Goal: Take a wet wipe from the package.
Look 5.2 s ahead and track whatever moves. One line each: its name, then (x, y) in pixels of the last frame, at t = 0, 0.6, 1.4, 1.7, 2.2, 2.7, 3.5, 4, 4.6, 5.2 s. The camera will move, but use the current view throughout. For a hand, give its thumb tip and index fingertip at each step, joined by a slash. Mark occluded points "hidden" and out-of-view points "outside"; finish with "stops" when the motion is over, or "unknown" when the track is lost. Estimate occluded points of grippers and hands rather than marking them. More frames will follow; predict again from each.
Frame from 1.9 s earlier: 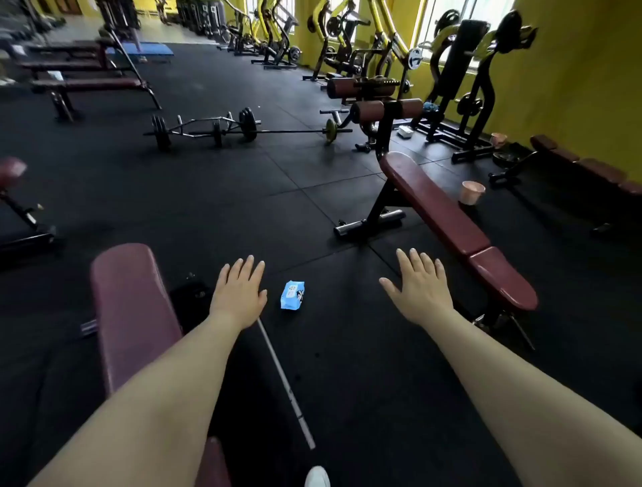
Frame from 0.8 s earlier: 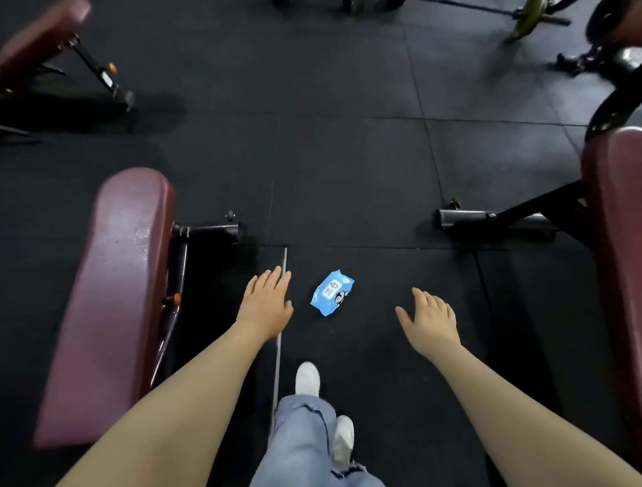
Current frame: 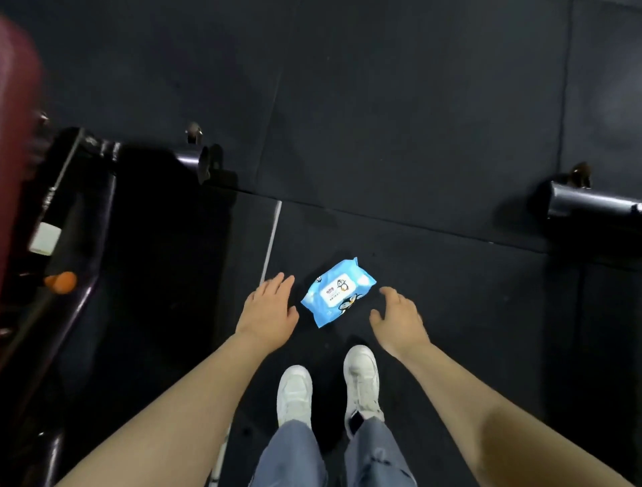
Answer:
blue wet wipe package: (338, 291) (339, 286) (355, 272) (394, 252) hidden hidden hidden hidden hidden hidden
left hand: (293, 303)/(289, 270) (330, 307)/(327, 287) (363, 284)/(335, 267) (414, 267)/(358, 238) unknown
right hand: (374, 310)/(382, 290) (342, 289)/(342, 296) (360, 271)/(358, 277) (404, 248)/(409, 271) unknown

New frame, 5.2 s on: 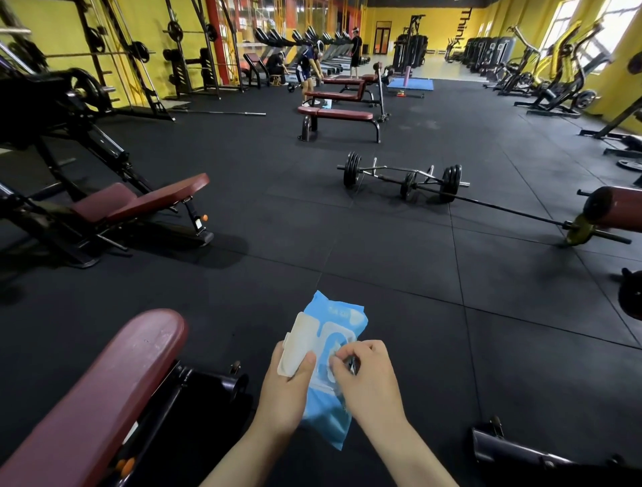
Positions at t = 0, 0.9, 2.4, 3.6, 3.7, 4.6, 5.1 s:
blue wet wipe package: (326, 367) (330, 376) (315, 390) (321, 373) (323, 376) (316, 375) (323, 377)
white wet wipe: hidden hidden (333, 342) (358, 418) (360, 416) (361, 416) (366, 419)
left hand: (312, 357)/(310, 344) (317, 358)/(314, 353) (296, 355)/(301, 342) (302, 352)/(302, 333) (305, 355)/(303, 331) (297, 359)/(310, 328) (302, 383)/(323, 339)
right hand: (333, 355)/(335, 361) (341, 359)/(343, 379) (347, 327)/(339, 334) (336, 341)/(354, 365) (336, 343)/(354, 366) (323, 344)/(332, 354) (341, 344)/(347, 362)

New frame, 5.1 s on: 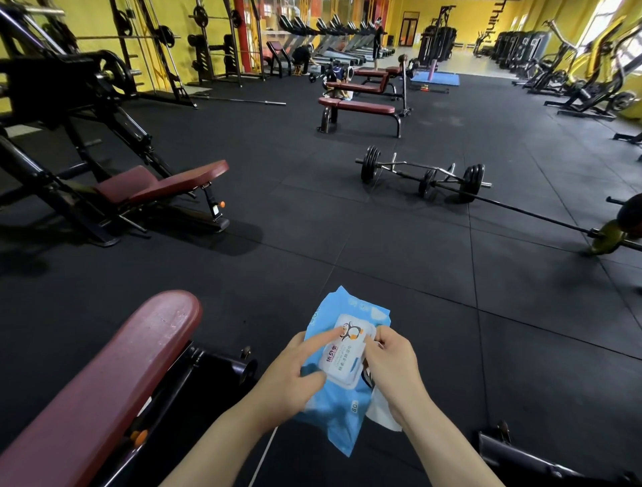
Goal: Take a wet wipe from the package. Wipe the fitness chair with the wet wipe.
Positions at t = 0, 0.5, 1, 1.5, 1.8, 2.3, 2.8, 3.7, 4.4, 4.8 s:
blue wet wipe package: (342, 367) (335, 368) (328, 384) (333, 402) (331, 447) stops
white wet wipe: (382, 411) (376, 412) (400, 423) (403, 411) (378, 381) (370, 378) (357, 373) (325, 370) (264, 336) (199, 284)
left hand: (321, 370)/(344, 328) (329, 362)/(314, 316) (321, 365)/(310, 344) (324, 381)/(303, 349) (365, 371)/(374, 345) (362, 363)/(365, 362) (334, 352)/(346, 355) (295, 363)/(302, 361) (252, 330)/(246, 338) (199, 299)/(205, 293)
right hand: (360, 336)/(365, 353) (347, 345)/(356, 356) (354, 357)/(361, 368) (391, 369)/(387, 359) (376, 348)/(371, 343) (364, 337)/(367, 332) (372, 333)/(385, 342) (351, 363)/(342, 367) (273, 340)/(267, 332) (199, 284)/(189, 288)

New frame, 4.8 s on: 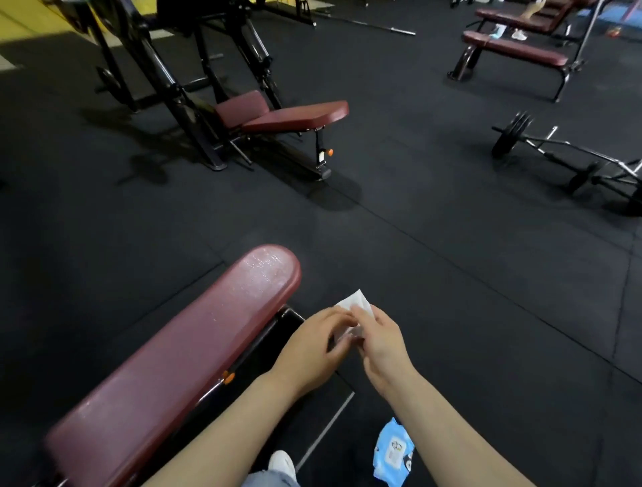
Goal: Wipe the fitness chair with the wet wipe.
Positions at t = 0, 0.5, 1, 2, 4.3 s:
white wet wipe: (354, 308) (312, 260) (282, 230) (218, 277) (269, 256)
left hand: (353, 333)/(359, 323) (246, 284)/(241, 266) (225, 279)/(215, 271) (206, 323)/(193, 317) (229, 357)/(213, 349)
right hand: (352, 308)/(341, 311) (319, 260)/(315, 266) (285, 226)/(282, 234) (217, 282)/(210, 286) (258, 266)/(259, 266)

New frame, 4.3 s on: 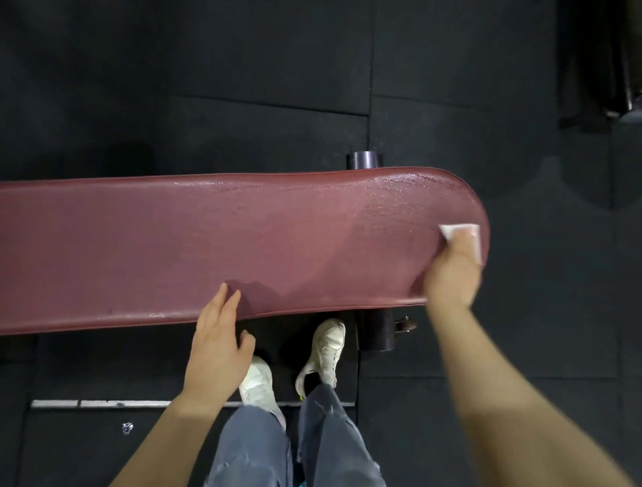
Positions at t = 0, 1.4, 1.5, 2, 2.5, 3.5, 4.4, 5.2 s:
white wet wipe: (462, 238) (384, 255) (275, 255) (439, 267) (416, 277) (355, 302) (337, 255) (253, 281)
left hand: (245, 331)/(237, 290) (213, 353)/(211, 305) (211, 352)/(210, 305) (210, 350)/(209, 306) (213, 356)/(200, 311) (221, 350)/(203, 308) (229, 346)/(210, 308) (208, 288)/(201, 247)
right hand: (424, 236)/(423, 227) (364, 266)/(369, 251) (264, 278)/(260, 269) (425, 278)/(419, 258) (434, 309)/(417, 280) (383, 320)/(352, 316) (345, 254)/(322, 236) (269, 296)/(253, 304)

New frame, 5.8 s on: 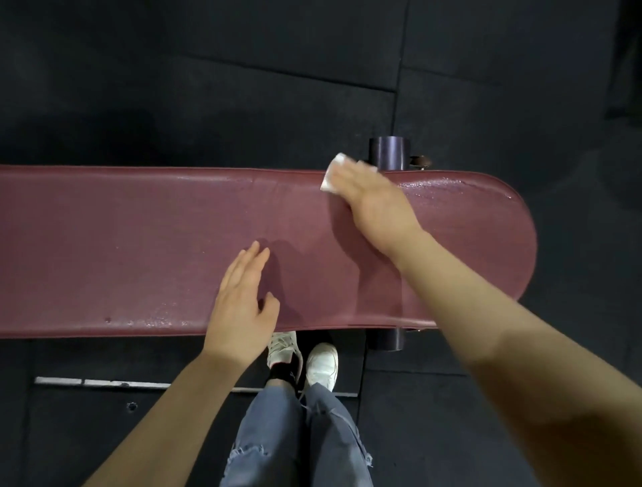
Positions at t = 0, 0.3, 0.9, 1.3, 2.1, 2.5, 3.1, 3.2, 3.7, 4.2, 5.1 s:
white wet wipe: (339, 172) (361, 299) (340, 285) (375, 300) (400, 203) (431, 284) (463, 280) (451, 234) (498, 262) (499, 270) (510, 297)
left hand: (266, 291)/(265, 245) (282, 291)/(284, 243) (308, 288)/(308, 242) (319, 295)/(330, 247) (343, 282)/(357, 234) (346, 282)/(360, 232) (380, 293)/(358, 234) (387, 296)/(358, 234) (394, 310)/(361, 231) (382, 313)/(361, 233) (376, 312)/(362, 238)
right hand: (354, 197)/(332, 183) (378, 346)/(347, 307) (348, 298)/(351, 275) (380, 316)/(373, 315) (421, 240)/(420, 232) (451, 330)/(448, 326) (481, 324)/(475, 318) (479, 259)/(476, 253) (509, 298)/(508, 301) (520, 300)/(518, 308) (496, 323)/(490, 325)

